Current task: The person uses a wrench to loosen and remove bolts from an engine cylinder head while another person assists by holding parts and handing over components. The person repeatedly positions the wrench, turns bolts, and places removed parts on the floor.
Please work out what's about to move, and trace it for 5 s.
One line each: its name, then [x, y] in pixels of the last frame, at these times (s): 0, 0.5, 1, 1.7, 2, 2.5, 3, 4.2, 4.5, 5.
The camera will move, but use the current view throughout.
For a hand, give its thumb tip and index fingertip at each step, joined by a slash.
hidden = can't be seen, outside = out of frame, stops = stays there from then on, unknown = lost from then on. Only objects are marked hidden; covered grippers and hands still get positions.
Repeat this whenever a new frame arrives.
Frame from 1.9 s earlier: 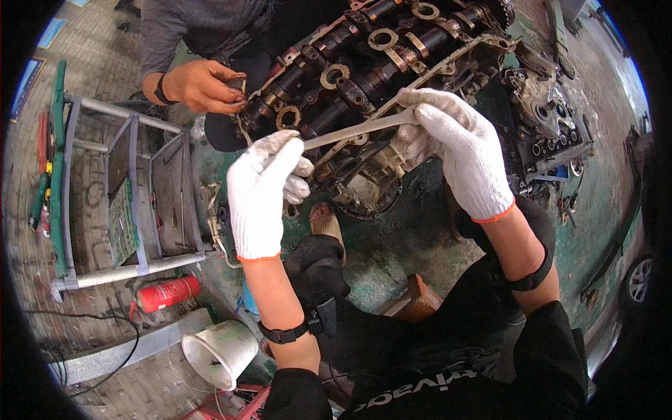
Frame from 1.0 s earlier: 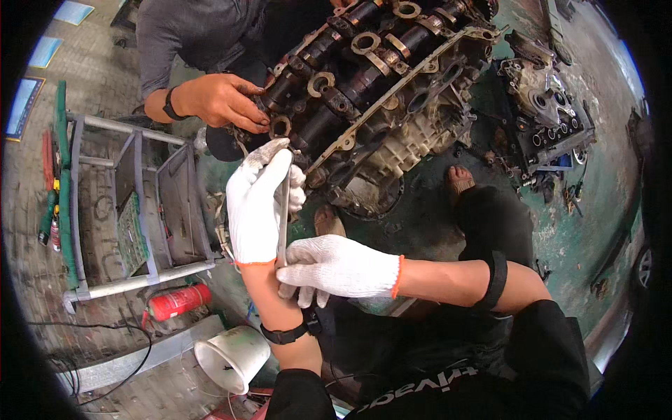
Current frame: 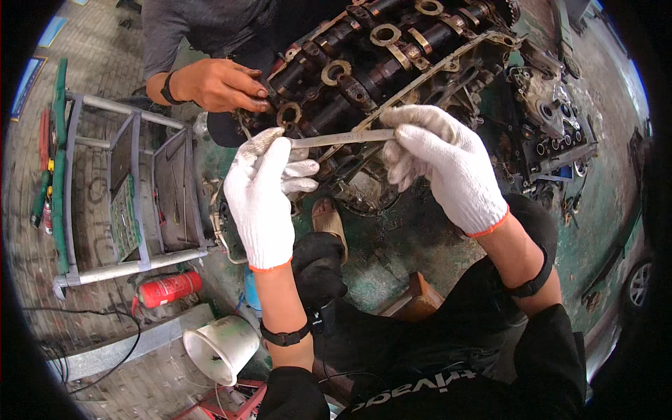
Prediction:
silver combination wrench: [344, 138] [356, 122] [353, 129] [322, 193] [293, 214] [328, 168] [343, 166] [348, 146] [351, 138] [292, 207]
left hand: [275, 144]/[276, 131] [294, 142]/[296, 138] [293, 142]/[290, 135] [293, 138]/[292, 132] [288, 142]/[294, 135] [254, 150]/[262, 141] [287, 147]/[293, 137] [288, 140]/[290, 138] [293, 140]/[290, 136] [280, 142]/[284, 133]
right hand: [407, 127]/[388, 119] [427, 103]/[404, 86] [423, 105]/[401, 99] [341, 252]/[332, 251] [284, 268]/[288, 286] [386, 180]/[365, 169] [391, 202]/[375, 185] [406, 139]/[388, 129] [405, 125]/[385, 120] [279, 255]/[278, 257]

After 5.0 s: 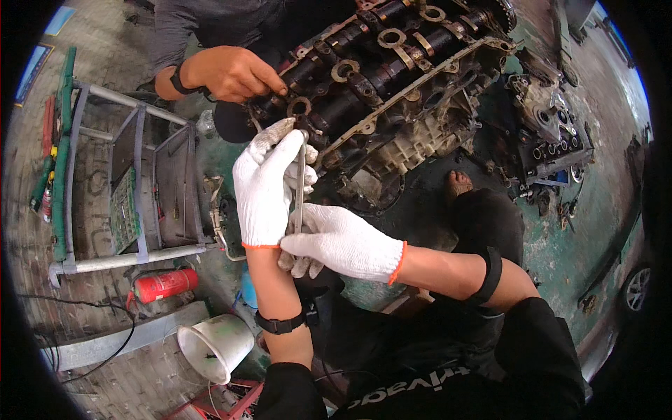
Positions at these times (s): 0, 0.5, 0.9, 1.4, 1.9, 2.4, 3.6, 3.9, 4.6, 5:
silver combination wrench: [299, 194] [347, 129] [354, 112] [356, 129] [304, 199] [340, 139] [319, 196] [299, 195] [356, 138] [361, 132]
left hand: [290, 132]/[293, 125] [292, 133]/[298, 124] [298, 134]/[298, 129] [307, 131]/[306, 125] [306, 131]/[306, 129] [275, 130]/[281, 123] [308, 128]/[308, 127] [293, 129]/[298, 121] [297, 134]/[293, 123] [301, 132]/[296, 127]
right hand: [284, 240]/[283, 245] [390, 114]/[379, 107] [405, 83]/[390, 77] [392, 113]/[385, 118] [295, 234]/[295, 248] [392, 138]/[379, 132] [324, 245]/[313, 255] [303, 246]/[300, 260] [407, 136]/[391, 131] [419, 122]/[398, 114]

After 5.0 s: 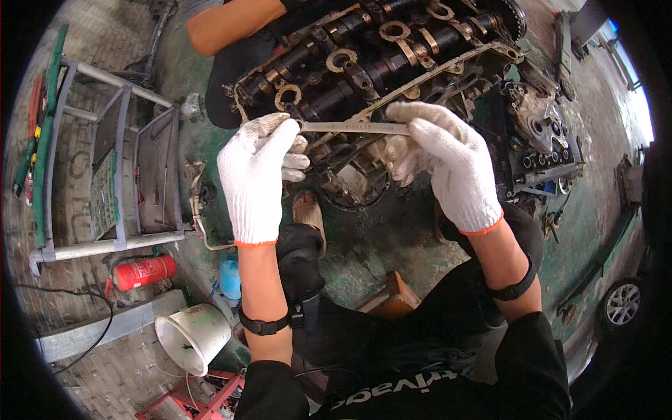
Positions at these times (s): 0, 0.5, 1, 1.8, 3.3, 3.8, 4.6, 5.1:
silver combination wrench: [354, 127] [316, 184] [295, 171] [344, 133] [335, 153] [353, 129] [306, 185] [325, 146]
left hand: [289, 123]/[283, 116] [291, 122]/[290, 117] [260, 121]/[266, 108] [289, 120]/[286, 117] [266, 116]/[275, 108] [279, 118]/[280, 112] [296, 116]/[295, 113] [262, 126]/[270, 113]
right hand: [418, 122]/[395, 111] [320, 223]/[304, 209] [313, 222]/[303, 218] [386, 128]/[370, 125] [381, 166]/[360, 157] [410, 132]/[394, 125] [292, 261]/[280, 243] [384, 171]/[356, 145]

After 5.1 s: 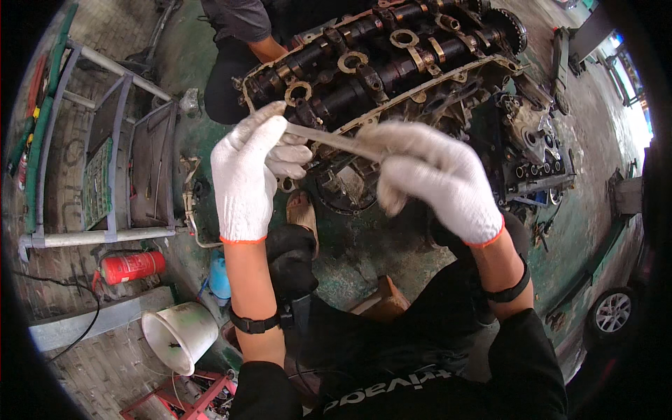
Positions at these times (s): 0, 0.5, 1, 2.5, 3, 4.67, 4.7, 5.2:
silver combination wrench: [336, 141] [361, 120] [367, 114] [295, 175] [362, 130] [300, 182] [300, 181] [354, 126]
left hand: [274, 118]/[280, 107] [301, 117]/[296, 111] [298, 116]/[296, 111] [272, 116]/[282, 103] [296, 120]/[297, 114] [307, 111]/[308, 110] [307, 111]/[308, 109] [288, 118]/[293, 111]
right hand: [394, 166]/[367, 141] [422, 114]/[402, 106] [438, 94]/[405, 88] [295, 265]/[272, 236] [420, 120]/[399, 117] [280, 256]/[270, 252] [275, 255]/[267, 253] [404, 129]/[388, 119]

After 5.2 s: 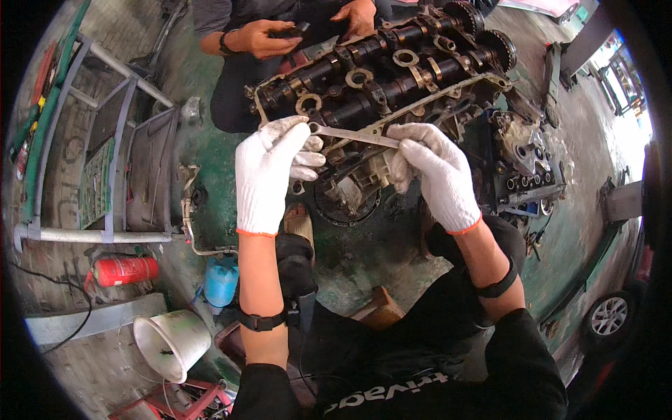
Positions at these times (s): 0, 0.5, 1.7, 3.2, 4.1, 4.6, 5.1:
silver combination wrench: [360, 135] [366, 131] [328, 141] [369, 125] [335, 166] [375, 128] [367, 137]
left hand: [300, 126]/[304, 120] [310, 125]/[304, 121] [271, 115]/[279, 110] [319, 121]/[316, 120] [309, 113]/[315, 108] [303, 123]/[302, 117] [314, 125]/[309, 120]
right hand: [405, 139]/[390, 130] [419, 128]/[399, 112] [373, 164]/[356, 150] [421, 117]/[409, 107] [339, 234]/[326, 216] [428, 126]/[413, 124] [416, 136]/[400, 129]

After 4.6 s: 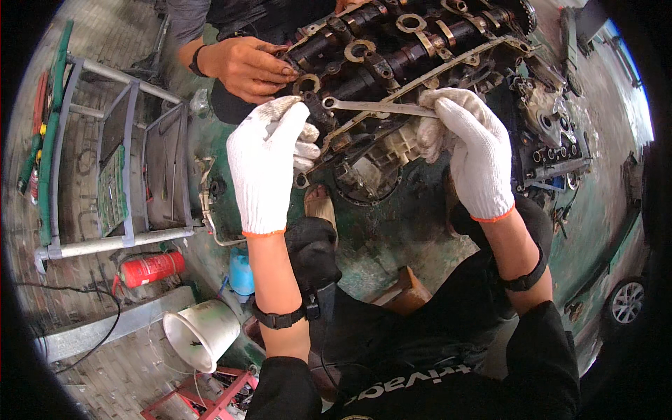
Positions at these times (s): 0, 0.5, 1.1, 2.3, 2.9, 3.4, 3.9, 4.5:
silver combination wrench: [382, 107] [373, 118] [371, 131] [374, 120] [375, 99] [373, 97] [330, 166] [361, 117]
left hand: [299, 110]/[300, 102] [312, 110]/[308, 103] [310, 111]/[306, 103] [282, 107]/[281, 100] [311, 106]/[306, 101] [310, 106]/[308, 101] [308, 105]/[307, 100] [298, 109]/[295, 100]
right hand: [443, 100]/[425, 99] [429, 113]/[411, 105] [407, 146]/[385, 133] [431, 108]/[409, 104] [443, 81]/[425, 68] [435, 76]/[422, 68] [321, 248]/[318, 239] [412, 107]/[397, 101]

